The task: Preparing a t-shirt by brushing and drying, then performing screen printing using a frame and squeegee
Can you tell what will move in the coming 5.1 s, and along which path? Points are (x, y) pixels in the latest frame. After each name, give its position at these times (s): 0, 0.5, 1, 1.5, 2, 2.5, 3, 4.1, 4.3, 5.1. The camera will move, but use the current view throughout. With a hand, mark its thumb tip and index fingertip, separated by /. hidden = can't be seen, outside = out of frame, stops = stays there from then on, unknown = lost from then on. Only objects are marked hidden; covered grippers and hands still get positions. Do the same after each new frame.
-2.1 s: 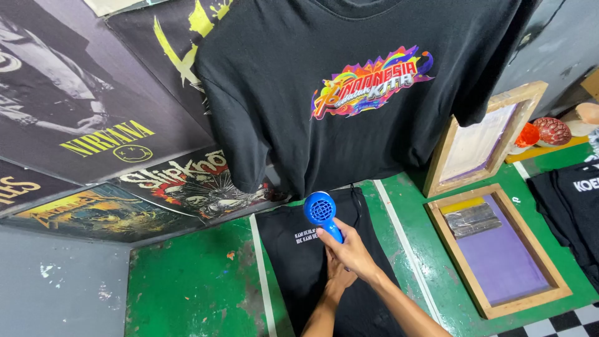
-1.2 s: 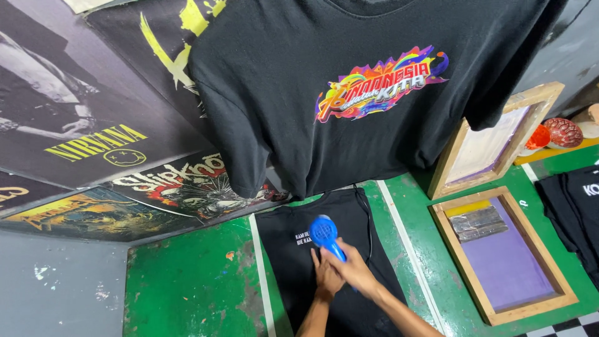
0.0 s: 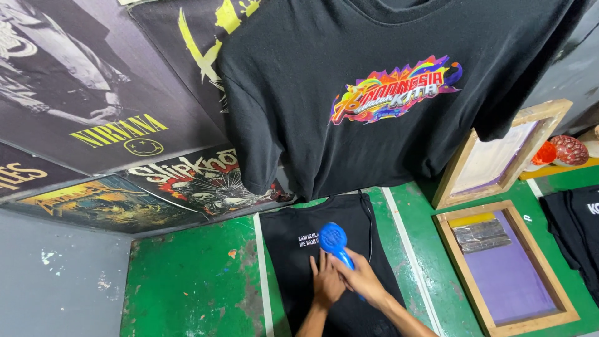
blue hair dryer: (335, 242) (327, 242) (352, 277) (302, 222) (355, 291) (310, 217) (345, 277) (343, 264) (343, 264) (375, 273)
left hand: (346, 272)/(339, 252) (332, 266)/(328, 249) (324, 259)/(314, 241) (340, 268)/(333, 249) (312, 261)/(300, 242) (345, 276)/(336, 261) (314, 256)/(304, 239) (310, 258)/(300, 241) (324, 263)/(312, 245) (307, 262)/(297, 245)
right hand: (331, 258)/(326, 258) (323, 258)/(323, 263) (348, 290)/(352, 296) (298, 236)/(304, 245) (352, 305)/(352, 309) (306, 230)/(310, 237) (341, 290)/(343, 296) (339, 276)/(343, 286) (336, 276)/(341, 286) (368, 283)/(375, 297)

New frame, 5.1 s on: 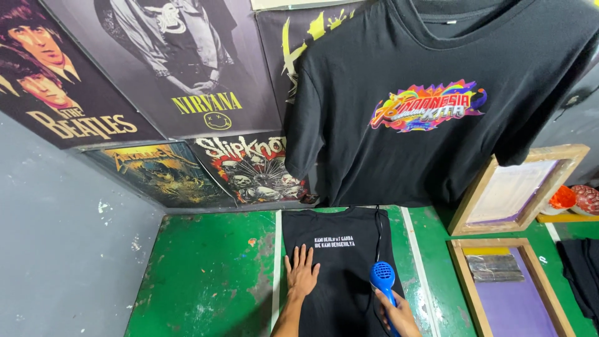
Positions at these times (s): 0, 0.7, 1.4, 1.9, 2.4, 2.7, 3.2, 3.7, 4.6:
blue hair dryer: (384, 280) (330, 226) (360, 245) (305, 219) (368, 292) (342, 257) (339, 236) (350, 263) (349, 273)
left hand: (319, 264)/(311, 247) (345, 271)/(342, 251) (330, 260)/(320, 242) (341, 273)/(334, 250) (316, 254)/(308, 238) (333, 264)/(324, 245) (337, 270)/(332, 250) (326, 265)/(318, 245) (318, 257)/(312, 240)
right hand: (376, 289)/(381, 303) (332, 245)/(333, 251) (352, 253)/(357, 263) (299, 233)/(302, 240) (361, 304)/(362, 310) (336, 268)/(336, 274) (333, 247)/(332, 252) (344, 273)/(347, 282) (344, 283)/(345, 289)

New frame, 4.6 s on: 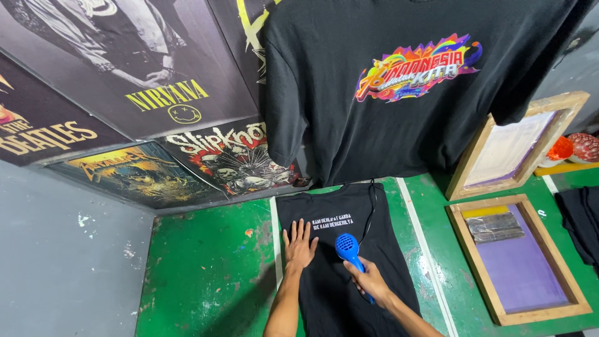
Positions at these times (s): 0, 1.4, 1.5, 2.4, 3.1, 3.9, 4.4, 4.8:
blue hair dryer: (349, 251) (330, 223) (323, 210) (338, 226) (356, 252) (322, 205) (356, 257) (312, 198)
left hand: (317, 237)/(309, 221) (336, 250)/(329, 232) (349, 258)/(336, 236) (331, 245)/(320, 229) (319, 240)/(310, 223) (353, 258)/(345, 240) (318, 239)/(308, 222) (358, 259)/(355, 238)
right hand: (345, 262)/(346, 267) (326, 234)/(327, 240) (318, 221)/(320, 228) (331, 236)/(335, 245) (351, 263)/(356, 271) (316, 215)/(322, 222) (352, 268)/(359, 277) (308, 209)/(312, 216)

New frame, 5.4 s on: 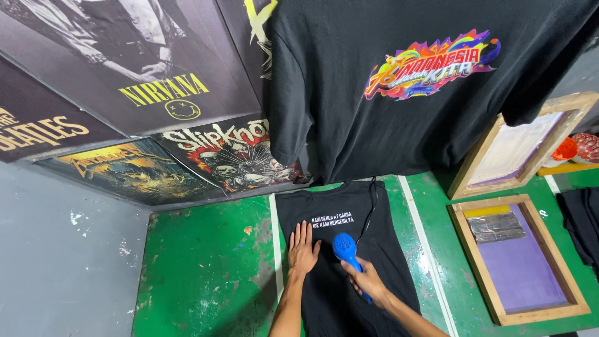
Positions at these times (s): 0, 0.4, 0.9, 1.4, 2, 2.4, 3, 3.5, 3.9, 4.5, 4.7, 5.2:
blue hair dryer: (346, 251) (326, 218) (342, 232) (342, 224) (366, 245) (371, 244) (372, 236) (364, 232) (351, 202) (374, 256) (362, 215) (377, 237)
left hand: (320, 241)/(310, 223) (347, 255)/(344, 235) (332, 243)/(323, 225) (343, 248)/(338, 229) (337, 237)/(331, 219) (346, 240)/(339, 222) (353, 246)/(347, 228) (356, 244)/(352, 230) (368, 256)/(365, 237) (348, 236)/(340, 222) (370, 252)/(371, 242) (347, 236)/(342, 218)
right hand: (342, 262)/(344, 270) (321, 229)/(328, 238) (336, 242)/(339, 250) (336, 235)/(335, 239) (361, 256)/(363, 265) (364, 254)/(366, 262) (366, 248)/(363, 252) (359, 243)/(355, 248) (345, 213)/(348, 221) (370, 267)/(367, 264) (356, 228)/(356, 232) (371, 249)/(369, 252)

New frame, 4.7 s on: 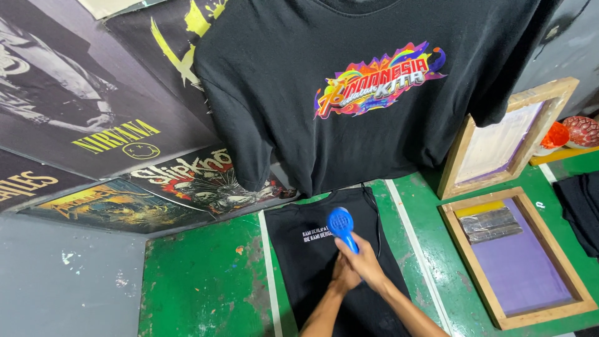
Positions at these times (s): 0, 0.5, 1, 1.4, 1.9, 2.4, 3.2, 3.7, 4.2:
blue hair dryer: (343, 227) (361, 247) (350, 237) (352, 237) (371, 262) (346, 228) (365, 250) (345, 237) (360, 251)
left hand: (362, 259)/(363, 248) (338, 245)/(332, 226) (357, 264)/(356, 247) (342, 246)/(340, 230) (338, 254)/(339, 232) (352, 244)/(355, 242) (357, 257)/(347, 235) (340, 251)/(340, 240) (347, 255)/(345, 232)
right hand: (337, 241)/(338, 244) (355, 260)/(355, 262) (344, 249)/(341, 249) (347, 250)/(344, 248) (365, 274)/(364, 275) (338, 241)/(345, 251) (359, 262)/(359, 269) (339, 250)/(338, 253) (354, 264)/(352, 266)

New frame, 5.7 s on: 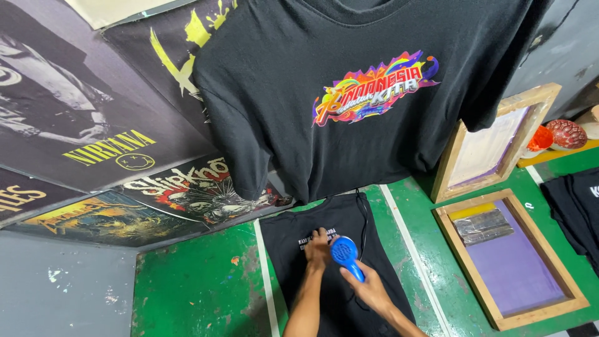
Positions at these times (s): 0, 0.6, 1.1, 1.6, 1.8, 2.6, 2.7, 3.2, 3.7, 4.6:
blue hair dryer: (346, 256) (334, 240) (357, 261) (345, 247) (327, 221) (369, 274) (361, 265) (328, 214) (357, 255) (325, 222)
left hand: (338, 233)/(322, 232) (357, 255)/(355, 258) (328, 233)/(315, 232) (340, 251)/(336, 245) (340, 251)/(335, 246) (322, 233)/(311, 233) (326, 234)/(315, 233) (340, 252)/(335, 242) (338, 238)/(325, 231) (335, 250)/(332, 247)
right hand: (342, 270)/(340, 267) (328, 254)/(326, 254) (352, 275)/(350, 273) (336, 258)/(339, 265) (321, 234)/(329, 243) (363, 286)/(364, 290) (356, 279)/(356, 279) (322, 227)/(325, 235) (352, 269)/(351, 270) (319, 235)/(326, 243)

